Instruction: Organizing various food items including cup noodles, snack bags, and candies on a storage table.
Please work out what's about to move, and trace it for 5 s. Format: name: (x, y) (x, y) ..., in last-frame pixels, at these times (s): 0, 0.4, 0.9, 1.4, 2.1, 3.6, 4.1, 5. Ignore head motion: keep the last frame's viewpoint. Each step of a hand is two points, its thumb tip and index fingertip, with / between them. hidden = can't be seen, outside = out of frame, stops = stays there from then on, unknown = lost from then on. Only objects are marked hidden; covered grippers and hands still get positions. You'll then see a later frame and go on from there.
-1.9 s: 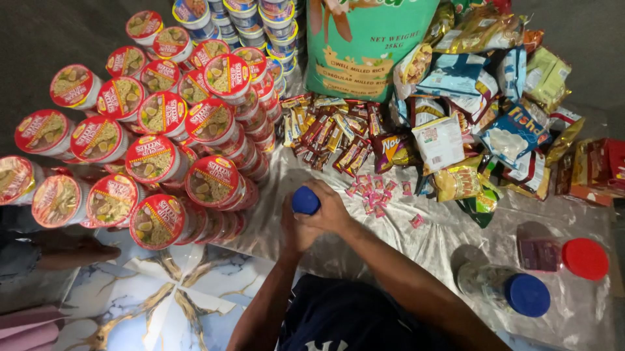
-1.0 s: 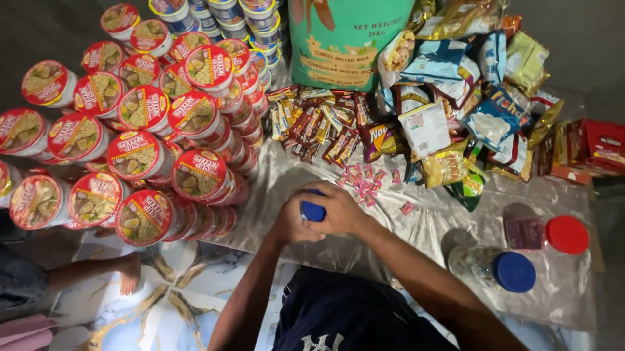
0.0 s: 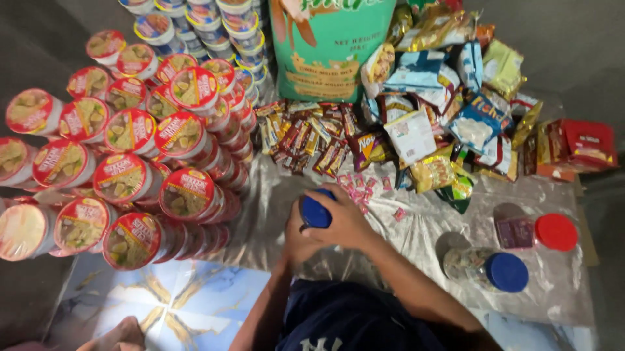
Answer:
blue-lidded jar of blue candies: (316, 212) (338, 210) (455, 202) (535, 194) (516, 190) (512, 186) stops
clear jar of pink candies: (518, 232) (518, 232) (518, 232) (518, 232) (518, 232) (518, 232) (550, 247) (501, 214)
red jar lid: (556, 232) (556, 232) (556, 232) (556, 232) (556, 232) (556, 232) (566, 243) (516, 196)
left hand: (335, 237)/(311, 196) (352, 241)/(339, 192) (461, 231)/(467, 177) (538, 215)/(557, 165) (522, 209)/(530, 159) (471, 225)/(476, 204) (562, 268)/(580, 219) (519, 211)/(510, 160)
right hand: (310, 228)/(311, 189) (332, 223)/(341, 185) (461, 200)/(490, 184) (558, 183)/(580, 178) (537, 181)/(559, 176) (514, 220)/(527, 212) (570, 245)/(601, 249) (526, 196)/(547, 185)

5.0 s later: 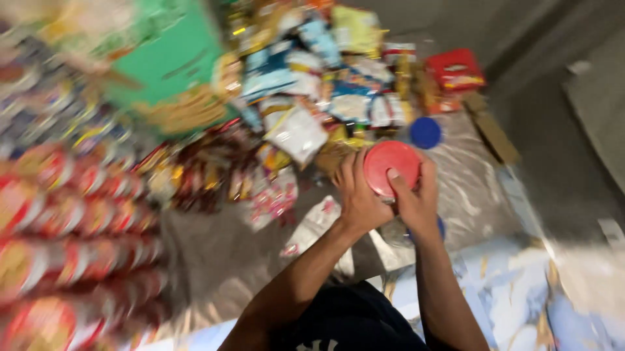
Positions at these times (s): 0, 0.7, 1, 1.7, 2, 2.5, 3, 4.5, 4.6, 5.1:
clear jar of pink candies: (387, 189) (236, 245) (231, 252) (218, 257) (217, 255) (210, 253) (213, 262) (229, 248) stops
red jar lid: (392, 167) (231, 229) (225, 241) (218, 246) (222, 240) (215, 237) (220, 244) (308, 213) (316, 223) (328, 233)
left hand: (394, 186)/(361, 146) (242, 244)/(190, 241) (233, 248)/(200, 245) (233, 255)/(201, 239) (237, 255)/(189, 244) (233, 255)/(183, 246) (237, 261)/(206, 242) (257, 283)/(236, 273) (265, 283)/(257, 280) (288, 251)/(280, 240)
right hand: (392, 171)/(406, 151) (221, 243)/(222, 213) (207, 271)/(207, 224) (198, 281)/(184, 241) (212, 273)/(195, 235) (200, 273)/(191, 229) (183, 285)/(181, 233) (287, 242)/(301, 227) (298, 250)/(312, 239) (325, 222)/(330, 212)

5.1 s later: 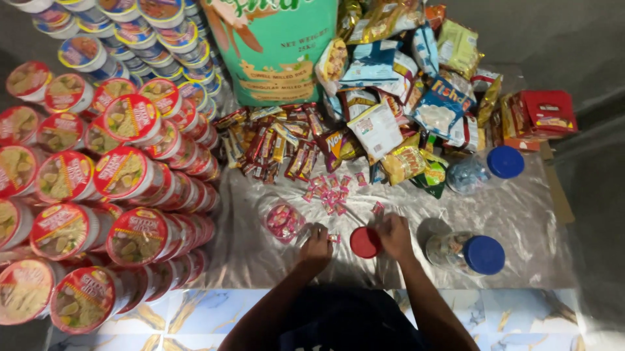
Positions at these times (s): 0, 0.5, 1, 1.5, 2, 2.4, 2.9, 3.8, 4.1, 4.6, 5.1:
pink wrapped candy: (378, 208) (380, 203) (369, 190) (331, 190) (280, 198) (268, 210) (260, 219) hidden hidden hidden hidden
pink wrapped candy: (334, 238) (341, 218) (347, 198) (297, 201) (253, 218) (260, 221) hidden hidden hidden hidden hidden
left hand: (332, 243)/(326, 230) (338, 236)/(335, 233) (342, 203)/(336, 192) (294, 207)/(293, 201) (254, 225)/(244, 213) (257, 223)/(258, 215) (247, 227)/(239, 218) (254, 223)/(243, 213) (324, 198)/(323, 191) (341, 177)/(340, 178) (340, 187)/(339, 186)
right hand: (377, 227)/(384, 219) (374, 212)/(376, 206) (368, 192)/(369, 188) (337, 197)/(335, 191) (289, 203)/(289, 195) (276, 214)/(278, 206) (271, 223)/(267, 214) (273, 217)/(271, 209) (344, 200)/(351, 191) (358, 189)/(358, 179) (350, 198)/(353, 186)

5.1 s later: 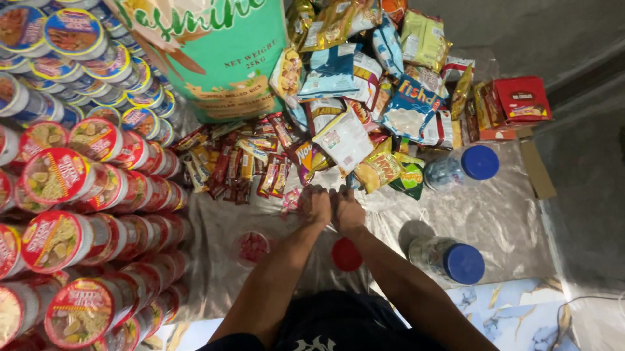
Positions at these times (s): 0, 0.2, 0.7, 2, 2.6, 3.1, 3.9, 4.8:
pink wrapped candy: hidden hidden (334, 209) (238, 246) hidden hidden hidden hidden
pink wrapped candy: hidden hidden (358, 212) (289, 232) (290, 235) (269, 230) hidden hidden
left hand: (325, 196)/(323, 195) (330, 207)/(329, 201) (331, 212)/(331, 203) (233, 249)/(234, 244) (261, 244)/(264, 244) (235, 245)/(238, 239) (230, 248)/(228, 242) (321, 220)/(316, 214)
right hand: (335, 207)/(338, 193) (339, 216)/(347, 196) (362, 213)/(355, 206) (297, 229)/(288, 222) (295, 233)/(286, 219) (270, 238)/(263, 229) (245, 250)/(237, 250) (325, 219)/(318, 207)

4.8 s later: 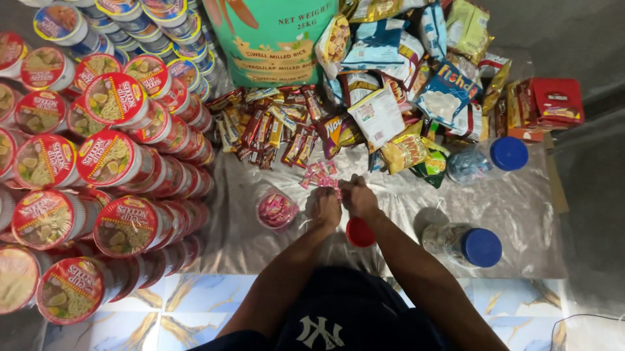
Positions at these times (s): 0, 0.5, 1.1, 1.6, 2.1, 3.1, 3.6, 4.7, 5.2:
pink wrapped candy: hidden hidden (297, 192) (252, 207) hidden hidden hidden hidden hidden
pink wrapped candy: hidden hidden (307, 177) (270, 188) (278, 191) hidden hidden hidden hidden
left hand: (336, 199)/(332, 194) (341, 205)/(340, 195) (302, 199)/(294, 183) (248, 211)/(247, 201) (285, 206)/(284, 203) (245, 206)/(244, 196) (244, 206)/(250, 197) (315, 155)/(315, 155) (312, 156)/(310, 153)
right hand: (342, 198)/(336, 185) (340, 201)/(347, 189) (312, 184)/(316, 179) (277, 194)/(274, 184) (286, 197)/(282, 188) (262, 207)/(260, 204) (270, 225)/(264, 218) (323, 161)/(331, 153) (321, 161)/(328, 151)

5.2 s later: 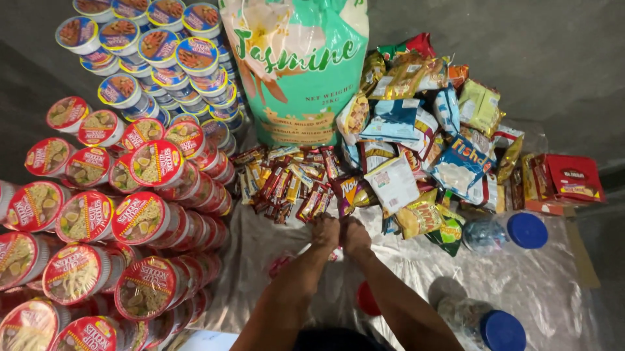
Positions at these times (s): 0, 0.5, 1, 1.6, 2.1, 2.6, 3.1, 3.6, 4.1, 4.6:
pink wrapped candy: hidden (335, 226) (296, 257) (276, 294) hidden hidden hidden hidden hidden hidden
pink wrapped candy: hidden (347, 226) (317, 250) (301, 277) (307, 275) (307, 275) (269, 288) hidden hidden hidden
left hand: (332, 227)/(330, 223) (328, 233)/(335, 232) (294, 263)/(296, 253) (272, 296)/(273, 286) (283, 277)/(282, 278) (271, 280)/(271, 275) (260, 285)/(259, 276) (257, 279)/(257, 272) (312, 226)/(312, 227) (332, 242)/(336, 234)
right hand: (340, 234)/(348, 223) (350, 233)/(350, 228) (322, 255)/(322, 245) (308, 281)/(308, 269) (314, 282)/(314, 270) (314, 281)/(313, 271) (274, 287)/(264, 282) (277, 289)/(272, 291) (349, 246)/(345, 244) (339, 252)/(337, 244)

